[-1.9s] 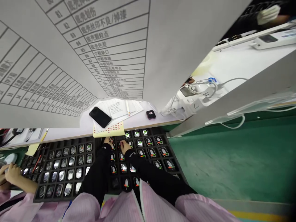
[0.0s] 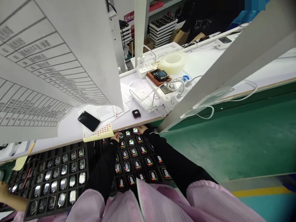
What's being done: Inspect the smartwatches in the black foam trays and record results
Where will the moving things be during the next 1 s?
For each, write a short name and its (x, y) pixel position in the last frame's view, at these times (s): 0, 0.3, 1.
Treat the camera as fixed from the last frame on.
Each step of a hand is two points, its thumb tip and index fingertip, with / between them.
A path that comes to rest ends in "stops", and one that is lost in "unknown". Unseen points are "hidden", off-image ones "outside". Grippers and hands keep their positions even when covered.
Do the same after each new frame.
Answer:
smartwatch: (136, 130) (140, 142) (132, 162)
right hand: (136, 127)/(135, 128) (141, 137)/(137, 138) (129, 167)/(126, 158)

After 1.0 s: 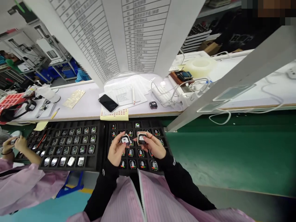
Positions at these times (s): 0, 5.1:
right hand: (143, 137)/(138, 134) outside/(2, 146)

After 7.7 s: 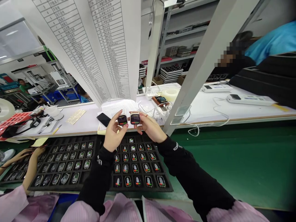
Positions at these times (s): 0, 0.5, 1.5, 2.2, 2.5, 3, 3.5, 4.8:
smartwatch: (122, 120) (121, 121) (124, 135) (123, 139) (120, 143) (122, 141) (124, 139) (124, 139)
smartwatch: (135, 119) (134, 120) (134, 132) (134, 135) (139, 141) (139, 140) hidden (137, 134)
left hand: (129, 125)/(122, 111) (126, 126)/(119, 111) (127, 140)/(123, 127) (126, 137)/(122, 130) (126, 140)/(122, 136) unknown
right hand: (139, 114)/(130, 112) (137, 118)/(129, 112) (135, 135)/(129, 124) (134, 139)/(131, 130) (137, 143)/(139, 138) (138, 141)/(138, 138) (127, 133)/(128, 133) (132, 140)/(130, 141)

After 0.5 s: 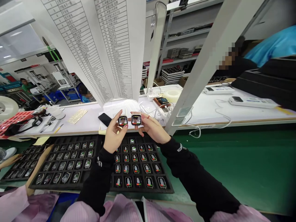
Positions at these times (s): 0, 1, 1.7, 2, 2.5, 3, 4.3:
smartwatch: (123, 121) (125, 135) (124, 139) (121, 144) (123, 142) (125, 140) (125, 140)
smartwatch: (136, 120) (136, 132) (135, 135) (140, 141) (140, 140) hidden (138, 134)
left hand: (128, 126)/(122, 111) (129, 140)/(125, 127) (127, 137)/(124, 130) (127, 140)/(123, 136) unknown
right hand: (140, 118)/(131, 112) (137, 135)/(131, 124) (135, 139)/(132, 130) (138, 143)/(140, 138) (139, 141)/(139, 138) (128, 134)/(129, 133) (134, 141)/(131, 141)

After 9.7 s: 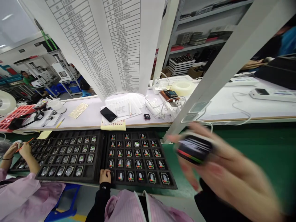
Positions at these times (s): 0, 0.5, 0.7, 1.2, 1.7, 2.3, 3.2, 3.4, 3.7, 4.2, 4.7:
smartwatch: (195, 148) (150, 135) (147, 132) (142, 115) (137, 114) (139, 114) (136, 144) (135, 140) (135, 136) stops
left hand: (106, 172)/(109, 172) (106, 172)/(109, 171) (106, 172)/(109, 171) (106, 172)/(110, 171) (106, 173)/(109, 172) (106, 173)/(110, 172) (107, 175)/(111, 174) (108, 179)/(112, 178) stops
right hand: (181, 155)/(169, 128) (149, 137)/(145, 130) (150, 129)/(144, 127) (149, 110)/(139, 110) (142, 111)/(134, 108) (139, 118)/(133, 108) (134, 149)/(133, 138) unknown

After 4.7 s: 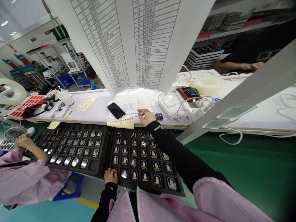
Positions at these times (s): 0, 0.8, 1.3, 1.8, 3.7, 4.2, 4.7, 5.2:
black smartphone: (116, 110) (114, 110) (114, 111) (112, 111) (98, 113) stops
white pen: (140, 106) (138, 104) hidden hidden hidden (125, 85) (126, 100) (134, 136)
left hand: (113, 173)/(116, 173) (126, 114)/(122, 108) (125, 118)/(116, 109) (119, 118)/(111, 109) (117, 113)/(118, 110) stops
right hand: (140, 114)/(138, 111) (132, 111)/(138, 105) (136, 109)/(138, 105) (137, 110)/(138, 106) unknown

